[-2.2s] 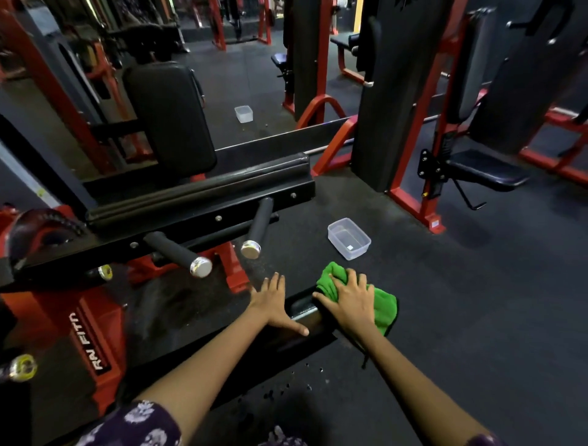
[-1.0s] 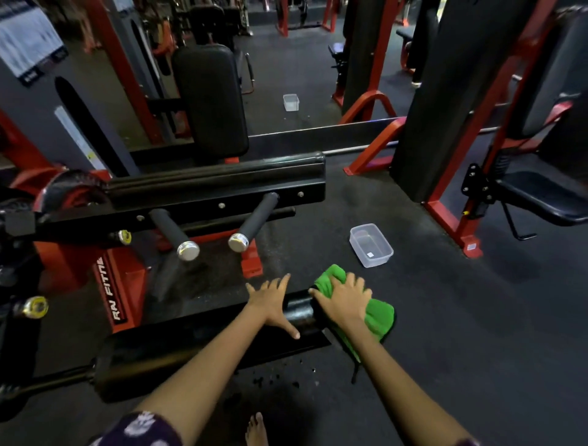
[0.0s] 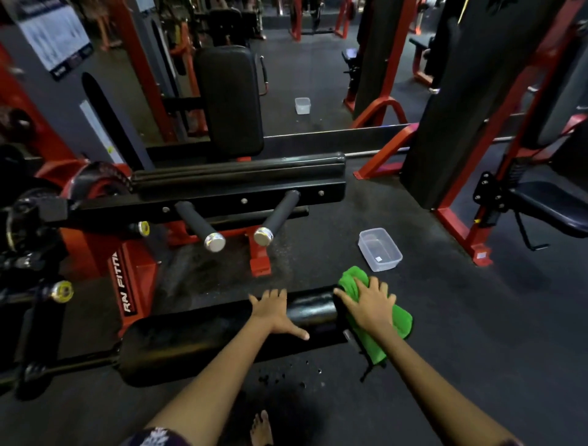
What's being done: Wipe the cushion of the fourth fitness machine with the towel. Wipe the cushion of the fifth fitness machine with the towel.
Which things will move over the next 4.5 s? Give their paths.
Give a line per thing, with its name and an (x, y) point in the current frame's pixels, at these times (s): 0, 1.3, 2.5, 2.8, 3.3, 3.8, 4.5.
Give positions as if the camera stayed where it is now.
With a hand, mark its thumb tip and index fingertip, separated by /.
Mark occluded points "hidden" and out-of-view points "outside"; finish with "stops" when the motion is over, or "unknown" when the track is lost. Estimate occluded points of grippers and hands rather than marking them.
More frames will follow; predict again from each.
green towel: (374, 313) (308, 322) (251, 359) (371, 362) (496, 316) (464, 222) (374, 149)
left hand: (308, 337)/(283, 284) (203, 360)/(216, 314) (243, 319)/(248, 317) (363, 311)/(359, 316) (477, 264)/(466, 278) (444, 191)/(438, 199) (357, 136)/(347, 144)
right hand: (337, 289)/(353, 282) (267, 288)/(299, 293) (275, 327)/(274, 326) (406, 346)/(403, 343) (543, 294)/(538, 290) (484, 220)/(493, 214) (383, 137)/(382, 136)

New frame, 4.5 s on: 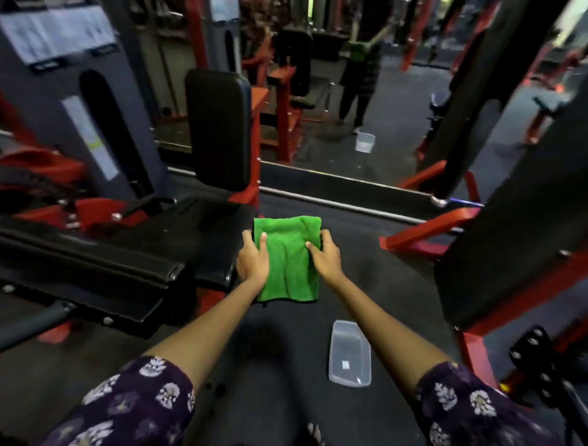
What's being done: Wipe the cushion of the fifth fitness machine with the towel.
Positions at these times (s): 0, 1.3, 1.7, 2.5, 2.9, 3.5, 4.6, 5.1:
green towel: (288, 257) (128, 188) (151, 222) (172, 226) (126, 235) (123, 235) (64, 221) (31, 212)
left hand: (262, 234)/(253, 238) (93, 190)/(87, 203) (142, 229)/(135, 250) (175, 245)/(183, 249) (180, 215)/(166, 259) (127, 247)/(118, 270) (138, 214)/(69, 241) (90, 191)/(11, 232)
right hand: (309, 245)/(313, 242) (130, 172)/(127, 170) (134, 207)/(118, 205) (183, 226)/(137, 250) (126, 246)/(87, 251) (125, 247)/(85, 253) (50, 227)/(10, 228) (0, 214)/outside

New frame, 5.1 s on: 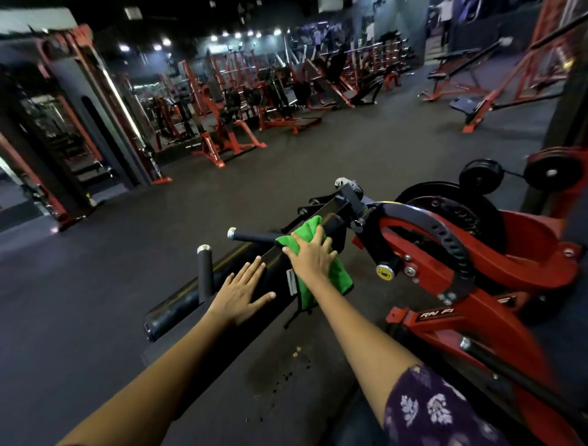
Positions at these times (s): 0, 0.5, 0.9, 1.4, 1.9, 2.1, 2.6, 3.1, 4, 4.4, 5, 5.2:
green towel: (314, 262) (333, 244) (343, 242) (327, 271) (333, 267) (328, 262) (328, 266) (325, 267) (300, 285) (273, 311) (261, 326) (215, 374)
left hand: (275, 294)/(262, 257) (317, 252)/(302, 227) (325, 242)/(315, 222) (322, 241)/(318, 227) (319, 238)/(318, 227) (320, 236)/(318, 226) (320, 236)/(319, 226) (311, 258)/(308, 242) (292, 271)/(286, 250) (241, 330)/(243, 294) (218, 329)/(228, 305) (180, 357)/(199, 332)
right hand: (285, 247)/(295, 233) (307, 227)/(317, 215) (327, 221)/(343, 211) (317, 253)/(323, 255) (331, 242)/(344, 242) (328, 247)/(334, 238) (325, 243)/(344, 239) (333, 239)/(347, 237) (291, 268)/(308, 258) (267, 292)/(287, 282) (260, 303)/(280, 293) (213, 353)/(238, 333)

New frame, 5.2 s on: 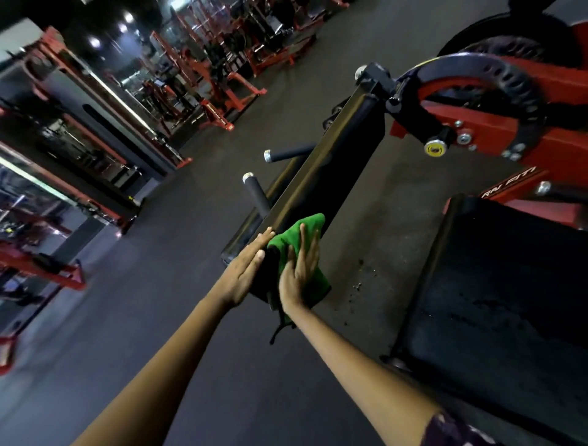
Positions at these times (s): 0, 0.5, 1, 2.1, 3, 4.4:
green towel: (299, 262) (297, 273) (295, 258) (328, 213) (343, 186) (366, 162)
left hand: (265, 250)/(272, 230) (248, 237)/(275, 232) (245, 231)/(264, 234) (303, 202)/(296, 183) (332, 185)/(314, 163) (378, 137)/(351, 130)
right hand: (291, 243)/(307, 226) (295, 250)/(312, 233) (280, 235)/(300, 216) (322, 183)/(332, 173) (330, 164)/(341, 150) (363, 133)/(365, 119)

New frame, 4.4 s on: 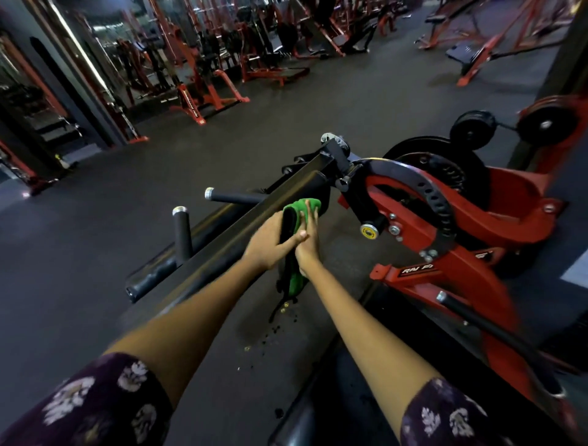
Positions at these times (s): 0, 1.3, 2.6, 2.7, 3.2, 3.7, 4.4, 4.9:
green towel: (298, 241) (336, 445) outside outside outside outside outside outside
left hand: (309, 230)/(291, 208) outside/(290, 436) outside/(277, 429) outside/(280, 430) outside/(286, 443) (324, 418)/(306, 393) (325, 418)/(310, 405) outside
right hand: (302, 214)/(308, 199) (350, 430)/(349, 409) outside/(306, 410) outside outside outside outside/(394, 441) outside

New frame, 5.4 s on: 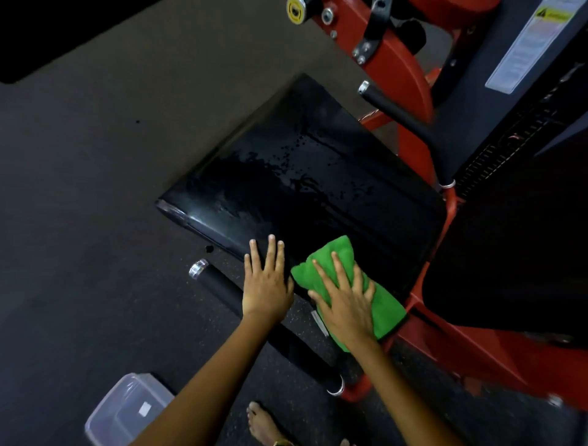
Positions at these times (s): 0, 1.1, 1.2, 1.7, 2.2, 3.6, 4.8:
green towel: (346, 292) (397, 301) (387, 290) (374, 290) (369, 287) (405, 268) (379, 251)
left hand: (295, 271)/(278, 236) (319, 298)/(303, 248) (319, 298)/(302, 248) (324, 303)/(303, 247) (324, 308)/(297, 262) (345, 243)/(330, 213) (355, 196)/(354, 181)
right hand: (309, 285)/(316, 264) (376, 273)/(391, 253) (358, 259)/(373, 240) (339, 269)/(354, 248) (334, 272)/(354, 258) (393, 242)/(421, 238) (351, 250)/(357, 224)

